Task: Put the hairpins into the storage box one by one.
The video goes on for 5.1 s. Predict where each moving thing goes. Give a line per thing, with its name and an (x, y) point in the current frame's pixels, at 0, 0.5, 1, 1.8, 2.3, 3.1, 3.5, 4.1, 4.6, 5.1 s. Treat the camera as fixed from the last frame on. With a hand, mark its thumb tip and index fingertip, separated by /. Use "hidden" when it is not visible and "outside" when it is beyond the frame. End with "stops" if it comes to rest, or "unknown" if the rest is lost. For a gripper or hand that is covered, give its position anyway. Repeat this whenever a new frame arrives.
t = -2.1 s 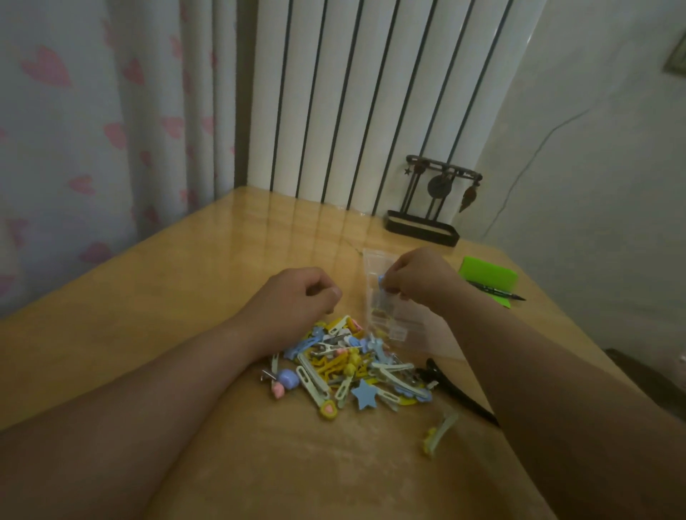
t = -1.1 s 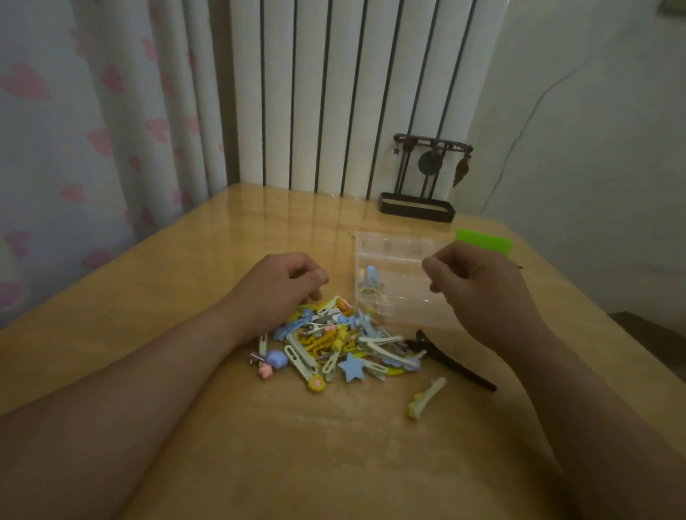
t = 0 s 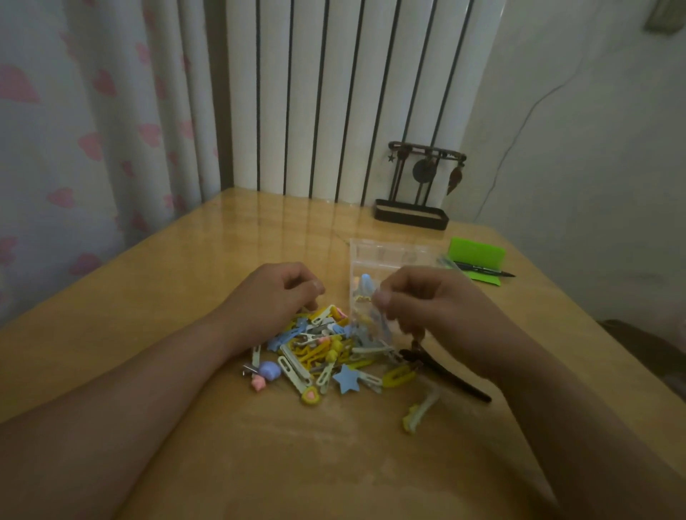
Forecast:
white hair clip with blue decoration: (382, 319) (399, 260) (380, 285) stops
small white hair clip: hidden hidden hidden hidden hidden hidden (345, 299) (266, 325) (271, 312) (326, 249)
left hand: (319, 284)/(322, 294) (320, 282)/(322, 293) (320, 281)/(321, 294) (313, 284)/(318, 295) (319, 284)/(324, 293) (323, 316)/(313, 312) (351, 287)/(345, 292) (277, 303)/(271, 306) (255, 314)/(247, 316) (323, 259)/(315, 261)
right hand: (381, 298)/(379, 308) (405, 248)/(404, 256) (382, 278)/(389, 286) (487, 278)/(483, 274) (478, 286)/(461, 280) (469, 281)/(459, 287) (470, 281)/(459, 285) (469, 283)/(458, 290) (465, 282)/(455, 289) (443, 286)/(445, 281)

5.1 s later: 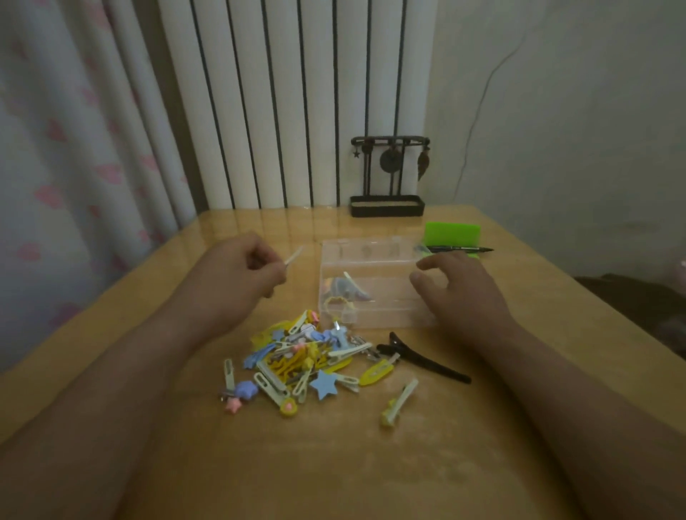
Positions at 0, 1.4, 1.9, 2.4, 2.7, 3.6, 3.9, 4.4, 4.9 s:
small white hair clip: (292, 257) (376, 284) stops
yellow snap hair clip: (277, 327) (277, 327) (277, 327) (278, 322) (280, 313) (348, 289) (368, 283) stops
left hand: (287, 268)/(280, 270) (302, 247)/(297, 261) (271, 331)/(258, 331) (267, 335)/(272, 327) (271, 320)/(267, 324) (370, 272)/(357, 269) (369, 278)/(360, 275) (287, 249)/(291, 267) (260, 331)/(261, 330)
right hand: (415, 273)/(419, 268) (434, 253)/(436, 252) (428, 254)/(430, 254) (429, 254)/(430, 253) (428, 253)/(429, 252) (426, 252)/(427, 252) (423, 255)/(426, 255) (428, 254)/(431, 253) (427, 255)/(432, 254)

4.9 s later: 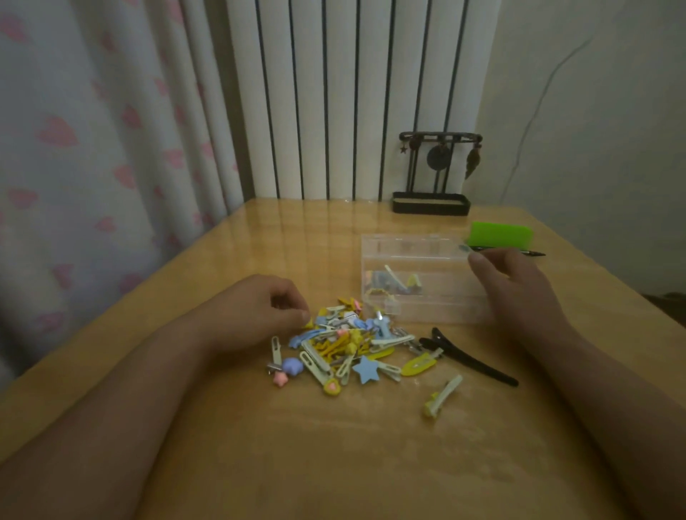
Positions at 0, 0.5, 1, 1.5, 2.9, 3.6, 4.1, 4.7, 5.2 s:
yellow decorated hair clip: (309, 323) (302, 294) (346, 252) (408, 270) (408, 279) stops
white hair clip with pink star: (278, 361) (278, 361) (278, 361) (278, 361) (279, 366) (304, 300) (406, 250) (399, 272) (400, 275)
left hand: (305, 315)/(306, 315) (302, 299)/(295, 296) (345, 250)/(339, 250) (409, 257)/(409, 259) (297, 337)/(278, 339) (303, 282)/(296, 280) (399, 235)/(396, 232) (412, 247)/(408, 251) (409, 244)/(403, 247)

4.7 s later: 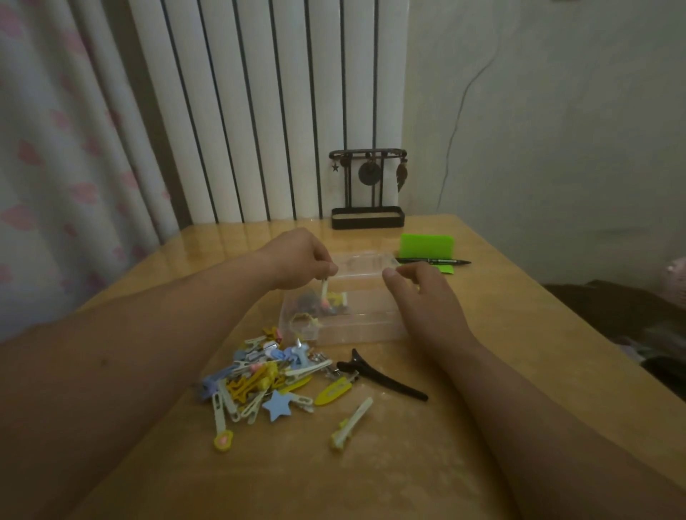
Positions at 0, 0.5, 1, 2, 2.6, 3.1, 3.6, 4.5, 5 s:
cream hair clip: hidden hidden (255, 342) (255, 342) (253, 326) (292, 304) (364, 262) (352, 291) hidden
left hand: (336, 267)/(333, 271) (333, 265)/(328, 267) (261, 275)/(264, 290) (254, 315)/(248, 328) (237, 328)/(233, 332) (295, 308)/(297, 306) (235, 278)/(241, 289) (242, 287)/(247, 304) (243, 289)/(247, 305)
right hand: (391, 269)/(399, 266) (390, 268)/(398, 267) (389, 273)/(398, 270) (366, 282)/(370, 279) (364, 281)/(365, 280) (305, 304)/(302, 297) (377, 272)/(374, 269) (359, 295)/(369, 295) (348, 264)/(358, 274)

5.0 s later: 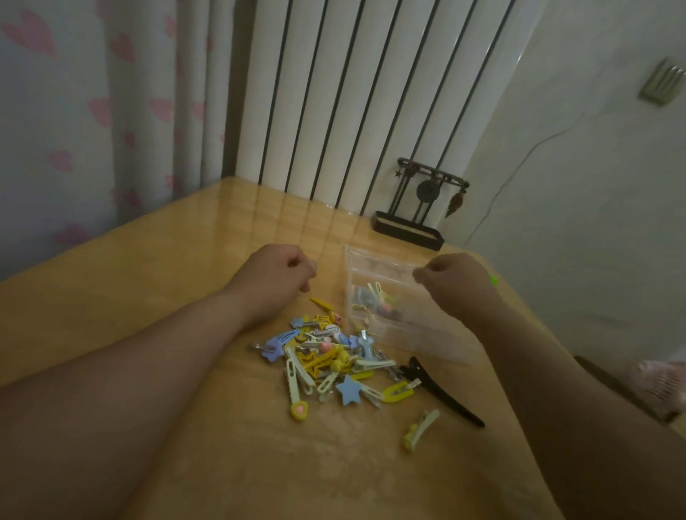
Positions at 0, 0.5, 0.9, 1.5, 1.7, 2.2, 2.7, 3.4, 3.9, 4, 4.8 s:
long white hair clip: (375, 363) (375, 363) (368, 363) (440, 268) (422, 285) (414, 301) stops
blue star hair clip: (349, 389) (349, 389) (349, 389) (349, 389) (349, 389) (349, 389) (349, 389) (349, 389) (344, 382) (345, 373) (430, 286)
right hand: (417, 274)/(421, 286) (377, 359)/(370, 350) (372, 363)/(370, 358) (441, 267)/(435, 274) (421, 281)/(422, 290) (412, 304)/(427, 308) (414, 282)/(420, 288) (379, 352)/(375, 350) (345, 389)/(340, 373) (344, 379)/(340, 367) (426, 281)/(432, 287)

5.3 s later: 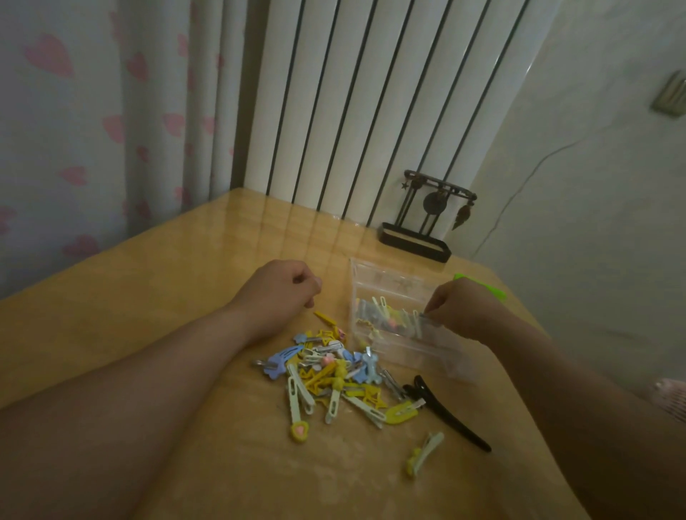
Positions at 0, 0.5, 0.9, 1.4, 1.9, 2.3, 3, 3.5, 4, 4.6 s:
pale blue decorated hair clip: (370, 363) (370, 363) (370, 363) (370, 363) (375, 366) (382, 369) (439, 301) (436, 321) (432, 333) hidden
right hand: (430, 317)/(429, 318) (428, 313)/(427, 316) (441, 290)/(430, 291) (389, 365)/(373, 350) (375, 376)/(364, 350) (379, 373)/(376, 357) (447, 297)/(448, 298) (435, 316)/(437, 320) (444, 286)/(441, 294) (388, 373)/(392, 376)

